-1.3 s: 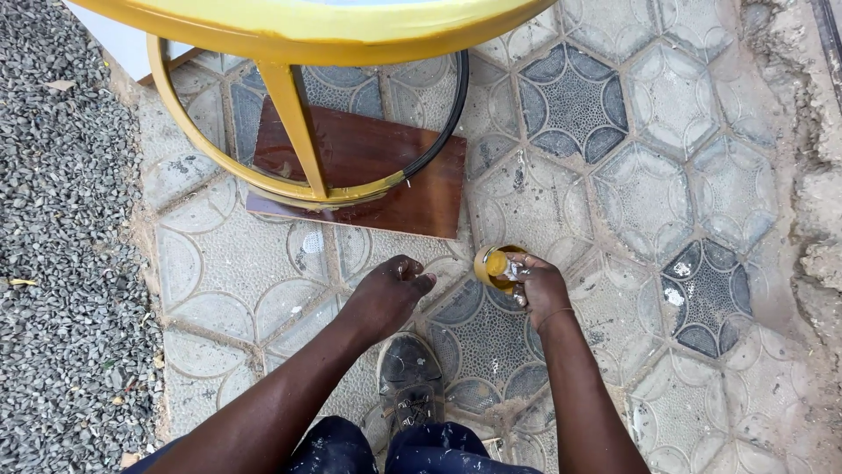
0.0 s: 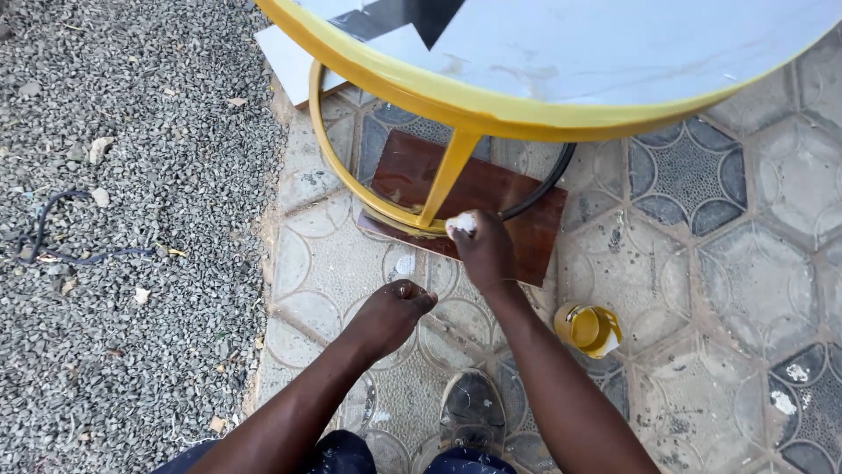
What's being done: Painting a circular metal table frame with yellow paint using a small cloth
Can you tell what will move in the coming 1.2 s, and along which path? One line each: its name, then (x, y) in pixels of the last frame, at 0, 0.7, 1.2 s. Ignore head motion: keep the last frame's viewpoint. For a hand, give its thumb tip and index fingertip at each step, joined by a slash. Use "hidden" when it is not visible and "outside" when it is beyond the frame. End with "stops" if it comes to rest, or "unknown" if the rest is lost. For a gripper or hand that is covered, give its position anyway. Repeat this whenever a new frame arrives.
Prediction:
small paint-stained white cloth: (462, 225) (454, 226) (531, 177)
left hand: (430, 298)/(425, 311) (421, 274)/(415, 286) (413, 257)/(402, 275)
right hand: (453, 232)/(463, 224) (455, 230)/(463, 226) (530, 176)/(534, 170)

